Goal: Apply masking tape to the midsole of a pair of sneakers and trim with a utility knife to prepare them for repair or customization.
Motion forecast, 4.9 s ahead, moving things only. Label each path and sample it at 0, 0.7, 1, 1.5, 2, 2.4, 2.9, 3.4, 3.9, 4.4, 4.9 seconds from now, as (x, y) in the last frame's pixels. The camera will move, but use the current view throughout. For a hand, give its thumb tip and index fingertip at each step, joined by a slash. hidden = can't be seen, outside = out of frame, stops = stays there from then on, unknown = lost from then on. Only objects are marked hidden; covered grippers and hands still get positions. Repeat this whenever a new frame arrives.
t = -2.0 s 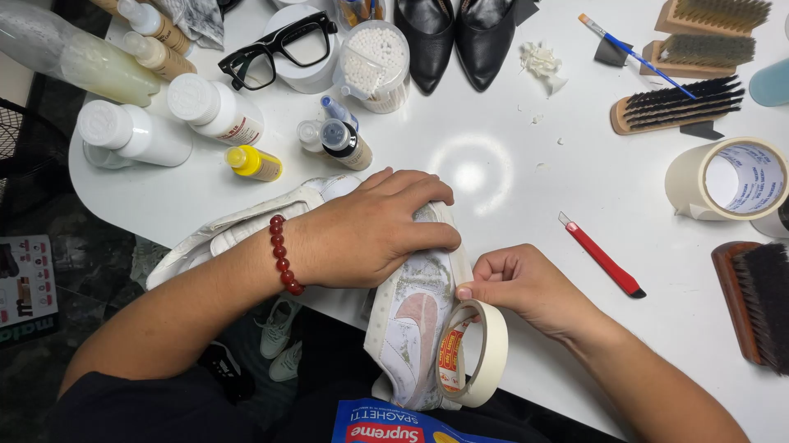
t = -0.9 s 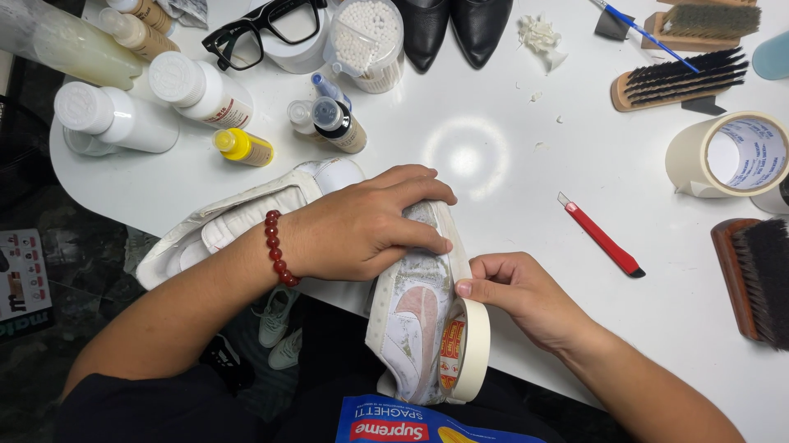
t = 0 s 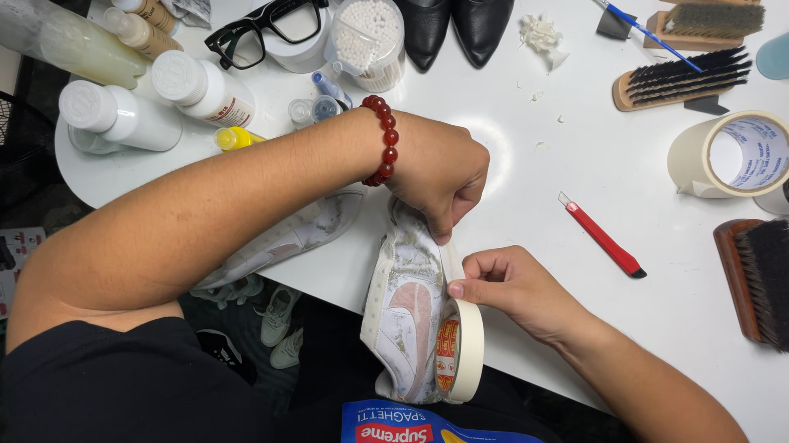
white sneaker with pink swoosh: (407, 300) (406, 301) (407, 301) (407, 298) (410, 294) (413, 297) (411, 297) (423, 288) (424, 286) (444, 235) (459, 245)
narrow masking tape roll: (460, 351) (458, 347) (466, 346) (459, 350) (434, 335) (480, 342) (500, 385) (519, 405) (504, 397) (565, 302) (539, 273)
left hand: (436, 245)/(433, 228) (451, 258)/(436, 225) (430, 241)/(429, 228) (437, 250)/(424, 226) (435, 248)/(421, 222) (431, 246)/(416, 224) (434, 243)/(415, 222) (452, 231)/(431, 219) (455, 218)/(430, 206) (464, 167)/(436, 152) (489, 195)/(457, 181)
right hand: (452, 287)/(470, 303) (451, 285)/(465, 296) (450, 288)/(464, 298) (475, 292)/(457, 304) (443, 379)/(478, 323) (494, 385)/(486, 379) (519, 400)/(516, 404) (528, 416)/(540, 367) (520, 390)/(516, 355) (550, 315)/(569, 287) (487, 224)/(480, 197)

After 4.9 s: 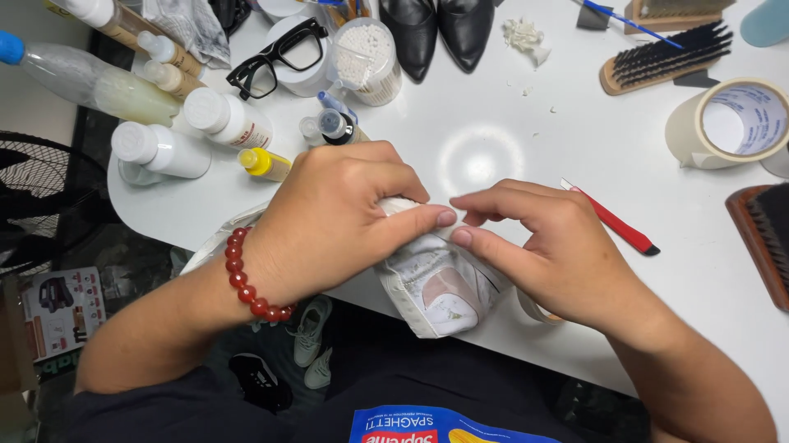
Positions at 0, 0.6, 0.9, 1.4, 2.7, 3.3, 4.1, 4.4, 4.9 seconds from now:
white sneaker with pink swoosh: (432, 265) (430, 238) (429, 230) (421, 242) (421, 282) stops
left hand: (447, 219)/(421, 206) (447, 167)/(415, 168) (446, 165)/(414, 166) (438, 171)/(409, 172) (416, 212)/(399, 215) (412, 219)/(392, 216) (408, 222)/(391, 219) (404, 223)/(385, 217) (409, 223)/(392, 224)
right hand: (460, 241)/(456, 213) (465, 208)/(463, 212) (460, 211)/(463, 211) (449, 218)/(458, 225) (435, 253)/(450, 268) (436, 258)/(440, 258) (433, 266)/(445, 274) (433, 262)/(449, 270) (433, 267)/(448, 276)

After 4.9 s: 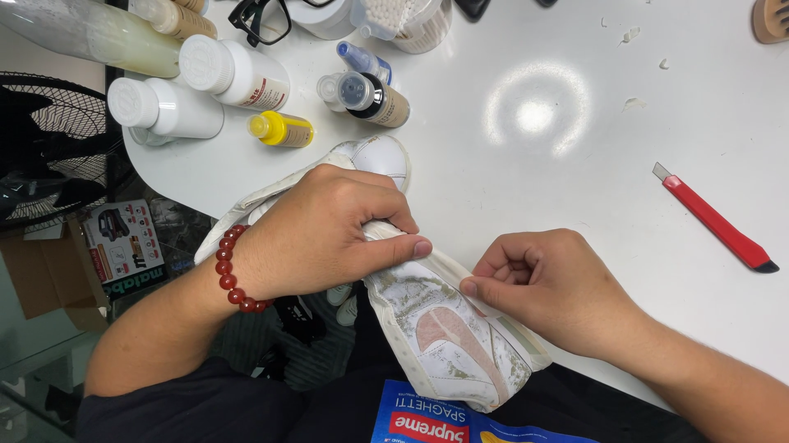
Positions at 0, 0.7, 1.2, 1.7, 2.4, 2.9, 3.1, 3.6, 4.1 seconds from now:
left hand: (426, 251)/(407, 243) (437, 271)/(414, 236) (433, 272)/(428, 247) (428, 270)/(419, 249) (433, 275)/(421, 252) (419, 285)/(407, 263) (417, 281)/(406, 261) (423, 278)/(419, 266) (434, 270)/(429, 265)
right hand: (459, 284)/(477, 292) (453, 285)/(470, 279) (475, 289)/(476, 289) (460, 287)/(470, 281) (460, 288)/(481, 283) (452, 289)/(469, 283) (455, 289)/(465, 284) (451, 293)/(464, 284) (462, 289)/(475, 288)

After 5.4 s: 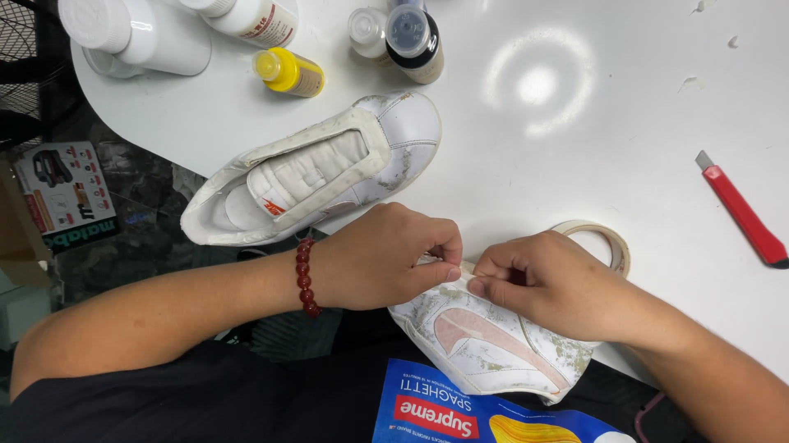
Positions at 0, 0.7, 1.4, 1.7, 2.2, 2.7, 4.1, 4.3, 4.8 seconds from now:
white sneaker with pink swoosh: (475, 324) (468, 333) (471, 336) (469, 339) (456, 329) (447, 324) (485, 343) (495, 349) (483, 354)
narrow masking tape roll: (588, 256) (588, 256) (588, 256) (588, 256) (588, 256) (569, 227) (638, 313) (629, 331) (602, 383)
left hand: (453, 273)/(447, 265) (446, 285)/(440, 277) (449, 292)/(440, 280) (447, 297)/(436, 285) (445, 290)/(446, 269) (447, 311)/(437, 262) (494, 336)/(485, 290) (511, 345)/(497, 296) (499, 334)/(492, 301)
right hand: (470, 288)/(483, 295) (470, 295)/(473, 300) (469, 301)/(482, 297) (478, 315)/(471, 306) (498, 304)/(490, 269) (590, 249)/(578, 207) (675, 331)/(669, 282) (623, 386)/(575, 320) (547, 345)/(544, 339)

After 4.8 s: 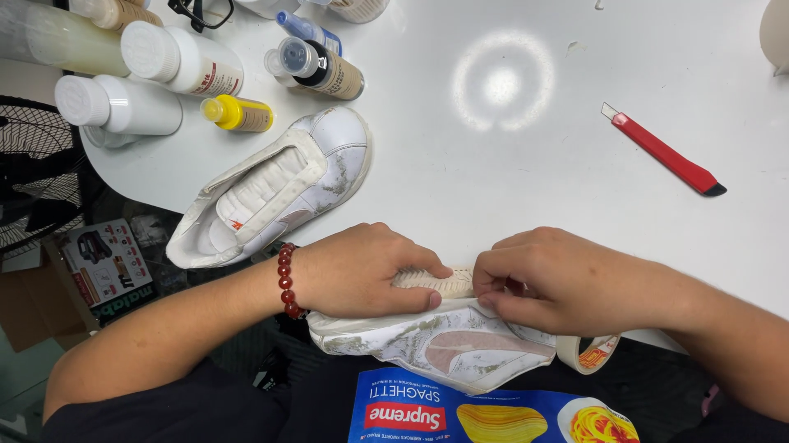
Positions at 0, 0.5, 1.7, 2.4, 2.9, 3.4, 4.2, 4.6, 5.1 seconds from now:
white sneaker with pink swoosh: (434, 329) (435, 329) (439, 329) (442, 328) (444, 326) (441, 328) (445, 317) stops
narrow masking tape roll: (588, 347) (591, 347) (612, 298) (600, 343) hidden hidden (592, 307) (590, 285) (619, 290)
left hand: (434, 305)/(441, 279) (426, 311)/(437, 281) (434, 314)/(429, 279) (455, 304)/(426, 285) (455, 288)/(432, 282) (439, 309)/(425, 282) (455, 305)/(419, 279) (463, 299)/(423, 280) (462, 299)/(416, 281)
right hand: (492, 310)/(494, 307) (467, 305)/(474, 297) (458, 304)/(476, 301) (499, 304)/(511, 302) (494, 294)/(515, 299) (494, 298)/(506, 301) (585, 381)/(573, 321) (626, 346)/(603, 316) (636, 340)/(617, 303)

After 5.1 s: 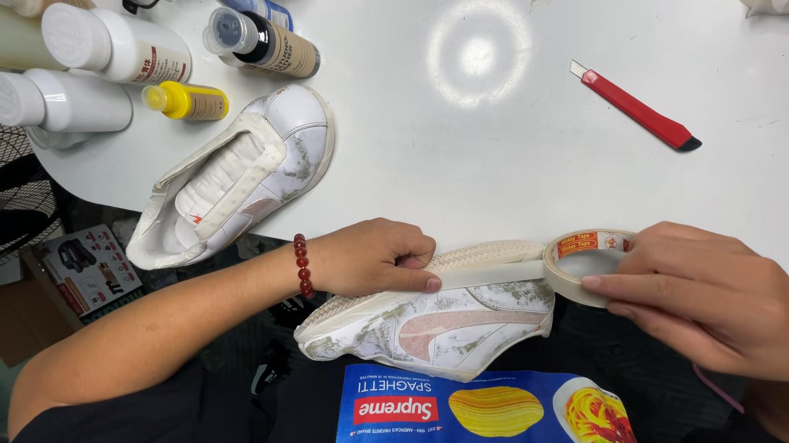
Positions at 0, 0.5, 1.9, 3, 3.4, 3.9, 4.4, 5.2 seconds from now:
white sneaker with pink swoosh: (427, 310) (427, 312) (427, 324) (435, 325) (436, 326) (432, 325) (434, 325) (440, 321)
narrow masking tape roll: (594, 267) (601, 278) (601, 285) (609, 289) (610, 287) (604, 282) (605, 280) (615, 278)
left hand: (437, 288)/(391, 274) (439, 286)/(398, 277) (426, 306)/(390, 284) (449, 306)/(439, 278) (460, 306)/(424, 283) (470, 303)/(426, 283) (470, 305)/(428, 282) (479, 298)/(462, 271)
right hand: (615, 316)/(594, 280) (612, 331)/(589, 293) (605, 336)/(586, 300) (612, 342)/(591, 310) (611, 338)/(589, 306) (607, 339)/(578, 305) (604, 336)/(585, 306) (608, 322)/(587, 295)

